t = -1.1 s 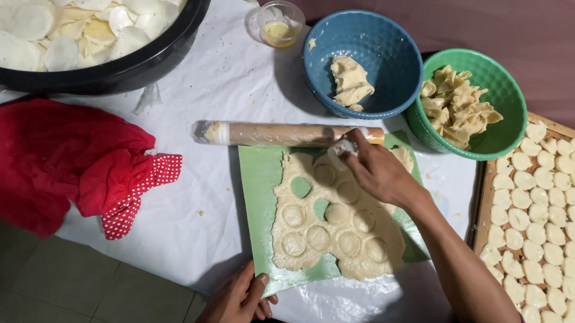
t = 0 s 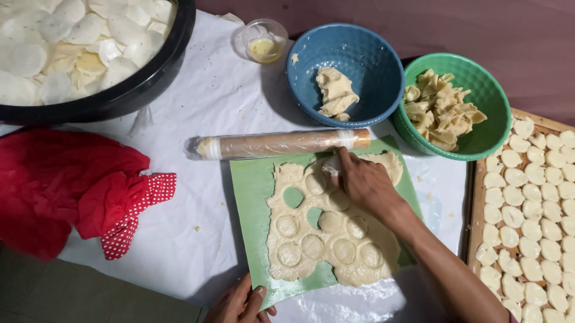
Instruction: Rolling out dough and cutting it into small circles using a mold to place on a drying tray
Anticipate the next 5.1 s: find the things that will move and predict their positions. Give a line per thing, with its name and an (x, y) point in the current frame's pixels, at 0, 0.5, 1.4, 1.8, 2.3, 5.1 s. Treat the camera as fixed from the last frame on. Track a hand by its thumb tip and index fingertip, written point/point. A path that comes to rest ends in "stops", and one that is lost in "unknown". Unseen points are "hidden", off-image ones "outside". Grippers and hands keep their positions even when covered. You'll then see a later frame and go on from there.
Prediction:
small clear plastic mold: (332, 167) (437, 174) (491, 212) (491, 212) (491, 212) hidden
green plastic mat with rolled dough: (325, 218) (331, 218) (309, 226) (300, 220) (289, 212) hidden
dough circle: (331, 222) (331, 222) (331, 222) (353, 234) (361, 238) (549, 310)
dough circle: (288, 254) (288, 254) (288, 254) (288, 254) (293, 278) hidden
left hand: (260, 295)/(266, 269) (260, 257)/(251, 245) (235, 261)/(237, 241) unknown
right hand: (332, 173)/(342, 147) (430, 177)/(452, 167) (384, 255)/(381, 233) (403, 267)/(404, 243) (432, 278)/(437, 247) outside/(570, 321)

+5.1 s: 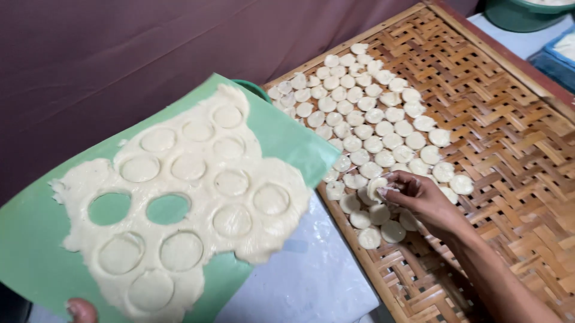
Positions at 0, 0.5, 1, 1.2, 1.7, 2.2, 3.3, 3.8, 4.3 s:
green plastic mat with rolled dough: hidden hidden hidden (220, 199) (213, 194) (216, 188) hidden hidden hidden
dough circle: (378, 188) (455, 152) (439, 155) stops
dough circle: hidden hidden hidden (230, 248) (224, 247) (220, 246) (235, 232) (455, 170) (460, 172)
right hand: (386, 198)/(383, 189) (463, 169)/(463, 159) (451, 171)/(456, 153) (341, 192)/(336, 168) (249, 235)/(234, 210) (239, 256)/(226, 231) (250, 239)/(247, 226) (470, 181)/(462, 168) (483, 187)/(475, 174)

